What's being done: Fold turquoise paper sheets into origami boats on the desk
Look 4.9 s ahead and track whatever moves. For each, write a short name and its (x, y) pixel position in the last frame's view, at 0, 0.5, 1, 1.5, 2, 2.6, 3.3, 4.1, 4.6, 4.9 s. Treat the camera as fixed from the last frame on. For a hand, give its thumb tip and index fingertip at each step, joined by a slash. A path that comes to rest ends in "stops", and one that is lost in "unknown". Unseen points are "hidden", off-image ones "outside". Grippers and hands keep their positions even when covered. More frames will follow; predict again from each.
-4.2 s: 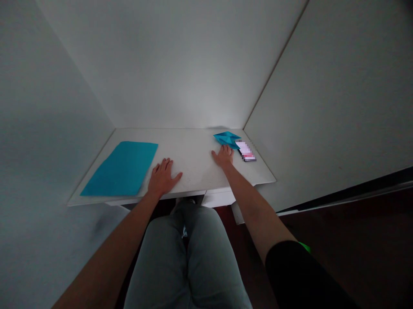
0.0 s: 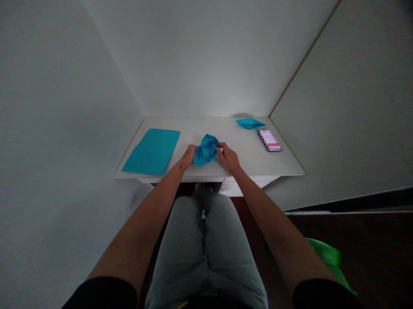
left hand: (196, 145)/(197, 148) (203, 149)/(198, 148) (202, 146)/(196, 150) (199, 145)/(195, 149) (208, 153)/(202, 155) (206, 154)/(202, 155) (197, 147)/(194, 149) (195, 147)/(193, 148) (192, 146)/(191, 147) (191, 145)/(190, 145)
right hand: (216, 148)/(216, 145) (215, 149)/(216, 146) (219, 145)/(220, 146) (218, 145)/(218, 148) (216, 144)/(220, 144) (223, 141)/(223, 144) (237, 138)/(232, 146) (228, 141)/(234, 136) (229, 141)/(228, 137) (230, 141)/(229, 137)

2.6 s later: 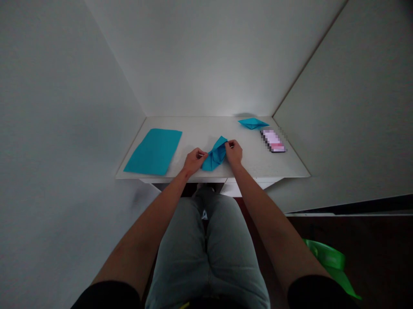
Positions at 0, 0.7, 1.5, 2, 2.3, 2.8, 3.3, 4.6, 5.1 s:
turquoise origami paper sheet: (215, 154) (215, 148) (215, 148) (214, 146) (214, 146) (211, 140) (208, 136) (197, 146) (194, 150)
left hand: (209, 154)/(204, 156) (199, 147)/(196, 149) (197, 148)/(196, 149) (194, 147)/(193, 147) (193, 146)/(192, 146) (189, 144)/(187, 144) (185, 138)/(183, 138) (172, 151)/(169, 148) (183, 155)/(179, 145)
right hand: (226, 142)/(226, 145) (240, 139)/(235, 147) (231, 142)/(237, 136) (231, 142)/(230, 138) (232, 141)/(232, 137) (220, 148)/(229, 133) (220, 146)/(232, 131) (224, 145)/(225, 144) (220, 149)/(222, 145)

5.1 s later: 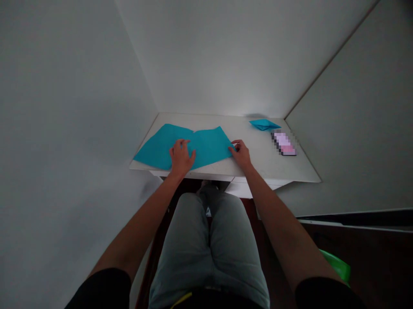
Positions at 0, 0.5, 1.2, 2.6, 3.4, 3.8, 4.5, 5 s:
turquoise origami paper sheet: (204, 147) (205, 146) (206, 148) (203, 148) (206, 149) (209, 150) (209, 155) (186, 146)
left hand: (193, 151)/(190, 141) (214, 155)/(205, 143) (199, 154)/(186, 143) (198, 154)/(186, 143) (198, 154)/(187, 143) (192, 148)/(184, 142) (192, 154)/(182, 144) (163, 141)/(159, 137)
right hand: (229, 147)/(231, 144) (234, 145)/(234, 142) (239, 143)/(239, 142) (221, 144)/(225, 135) (235, 159)/(231, 153) (236, 159)/(233, 153) (235, 160)/(236, 155) (236, 158)/(238, 152)

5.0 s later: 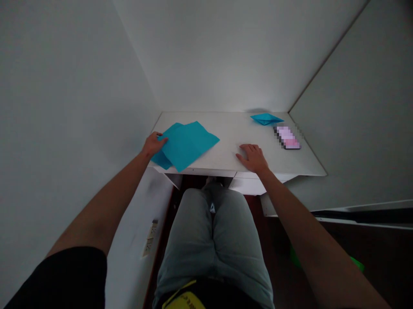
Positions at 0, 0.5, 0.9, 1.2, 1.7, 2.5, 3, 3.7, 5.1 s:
turquoise origami paper sheet: (188, 143) (176, 144) (173, 143) stops
turquoise origami paper sheet: (266, 119) (266, 119) (266, 119) (266, 119) (266, 119) (214, 146) (218, 145) (219, 149) (223, 147)
left hand: (166, 139)/(162, 136) (182, 154)/(180, 144) (185, 149)/(178, 141) (185, 148)/(179, 141) (185, 149)/(180, 141) (183, 145)/(178, 139) (216, 155)/(215, 147) (220, 162)/(220, 147) (221, 164)/(222, 153)
right hand: (237, 154)/(239, 147) (237, 154)/(240, 147) (238, 153)/(239, 149) (252, 137)/(255, 134) (247, 125)/(248, 124) (223, 151)/(223, 155) (220, 150)/(223, 153) (219, 157)/(220, 160) (238, 138)/(238, 142)

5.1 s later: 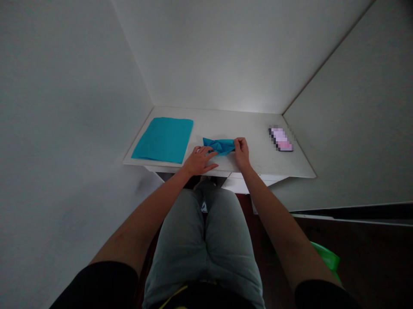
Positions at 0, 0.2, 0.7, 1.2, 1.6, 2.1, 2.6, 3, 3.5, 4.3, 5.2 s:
left hand: (216, 164)/(218, 153) (208, 149)/(208, 141) (202, 148)/(202, 146) (198, 138)/(195, 143) (197, 136)/(193, 142) (197, 136)/(192, 141) (200, 145)/(202, 144) (204, 146)/(202, 146) (206, 151)/(204, 146) (206, 150)/(205, 146) (206, 148)/(204, 146)
right hand: (235, 138)/(235, 142) (229, 140)/(229, 143) (235, 138)/(233, 141) (239, 137)/(237, 140) (236, 138)/(235, 140) (224, 143)/(226, 145) (235, 138)/(234, 140) (236, 138)/(235, 139) (238, 137)/(237, 139) (238, 138)/(236, 139) (231, 145)/(236, 138)

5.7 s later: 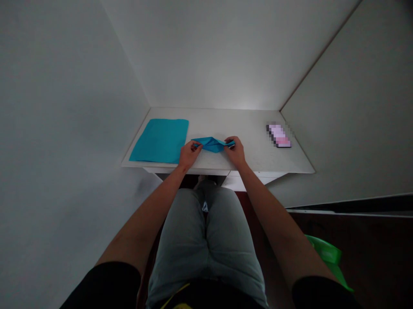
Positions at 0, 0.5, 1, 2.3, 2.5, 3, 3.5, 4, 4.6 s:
turquoise origami paper sheet: (213, 144) (214, 143) (214, 143) (213, 141) (214, 142) (218, 142) (221, 144) (222, 140) (213, 140)
left hand: (202, 146)/(200, 146) (204, 150)/(202, 146) (200, 148)/(202, 144) (192, 140)/(191, 142) (186, 138)/(187, 143) (196, 140)/(193, 146) (198, 145)/(192, 144) (193, 143)/(190, 143) (207, 150)/(205, 143)
right hand: (225, 147)/(225, 141) (225, 141)/(227, 142) (228, 144)/(231, 137) (228, 137)/(227, 147) (232, 136)/(230, 146) (239, 134)/(235, 142) (245, 135)/(240, 139) (253, 135)/(244, 132) (243, 134)/(238, 140)

